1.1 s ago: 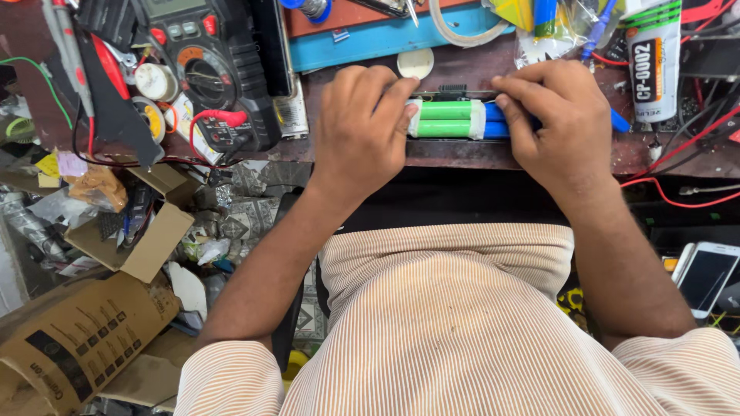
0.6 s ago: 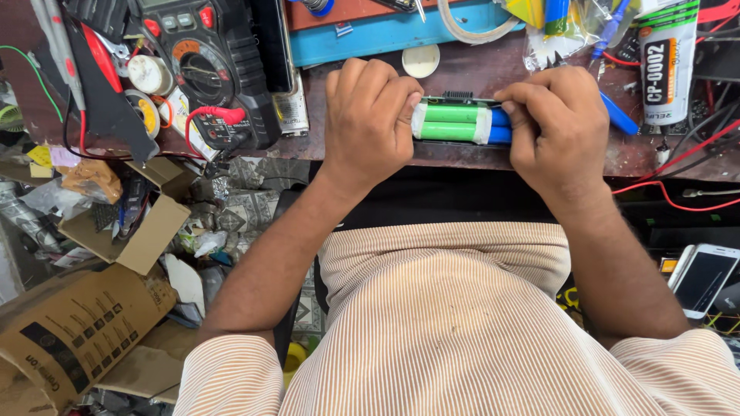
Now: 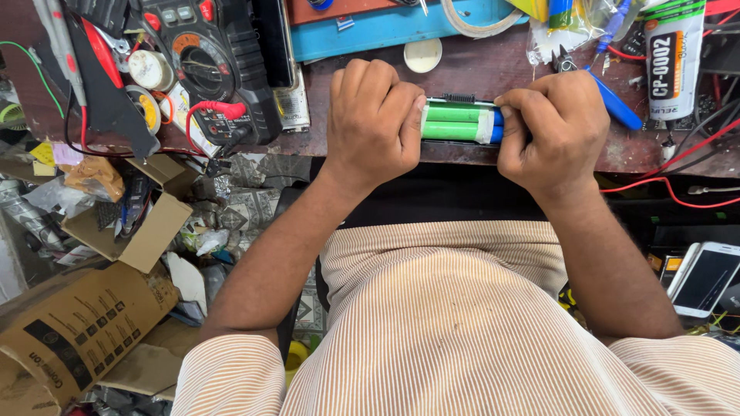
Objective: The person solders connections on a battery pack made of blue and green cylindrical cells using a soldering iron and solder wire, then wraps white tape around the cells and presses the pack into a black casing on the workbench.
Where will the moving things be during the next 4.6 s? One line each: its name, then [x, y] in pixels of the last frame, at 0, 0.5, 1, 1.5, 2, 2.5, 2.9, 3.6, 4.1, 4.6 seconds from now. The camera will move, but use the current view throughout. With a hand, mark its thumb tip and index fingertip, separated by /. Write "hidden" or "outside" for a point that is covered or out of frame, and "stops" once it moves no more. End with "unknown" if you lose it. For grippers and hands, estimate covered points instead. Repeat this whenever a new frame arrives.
left hand: [422, 97]/[414, 100] [402, 90]/[404, 84] [400, 91]/[389, 96] [395, 95]/[390, 102] [395, 97]/[394, 103] [400, 99]/[393, 101] [400, 100]/[393, 91] [399, 148]/[381, 107] [395, 136]/[382, 103] [396, 141]/[388, 92]
right hand: [512, 109]/[509, 108] [513, 109]/[509, 107] [508, 108]/[514, 110] [509, 113]/[514, 112] [510, 112]/[515, 113] [512, 111]/[515, 112] [515, 109]/[516, 107] [404, 149]/[427, 108] [401, 143]/[429, 108] [402, 141]/[428, 108]

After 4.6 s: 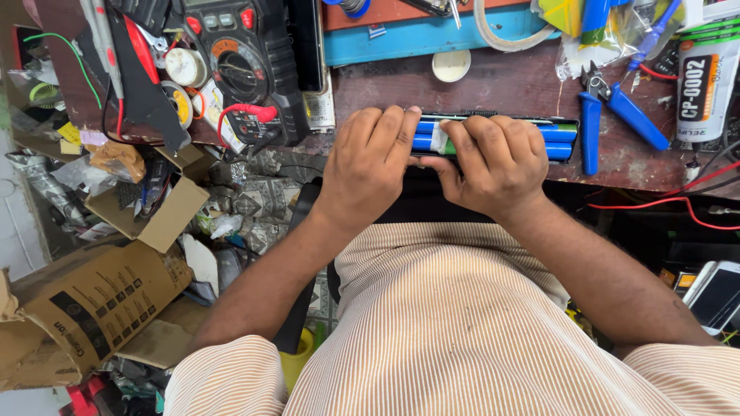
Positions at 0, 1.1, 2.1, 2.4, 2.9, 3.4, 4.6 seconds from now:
left hand: [418, 151]/[413, 105] [414, 112]/[413, 110] [415, 121]/[415, 106] [409, 113]/[414, 104] [414, 103]/[414, 100] [415, 89]/[410, 92] [476, 154]/[435, 111]
right hand: [424, 152]/[451, 121] [428, 152]/[457, 117] [428, 154]/[454, 118] [548, 132]/[555, 128] [548, 116]/[556, 110] [563, 104]/[574, 111] [439, 167]/[473, 116]

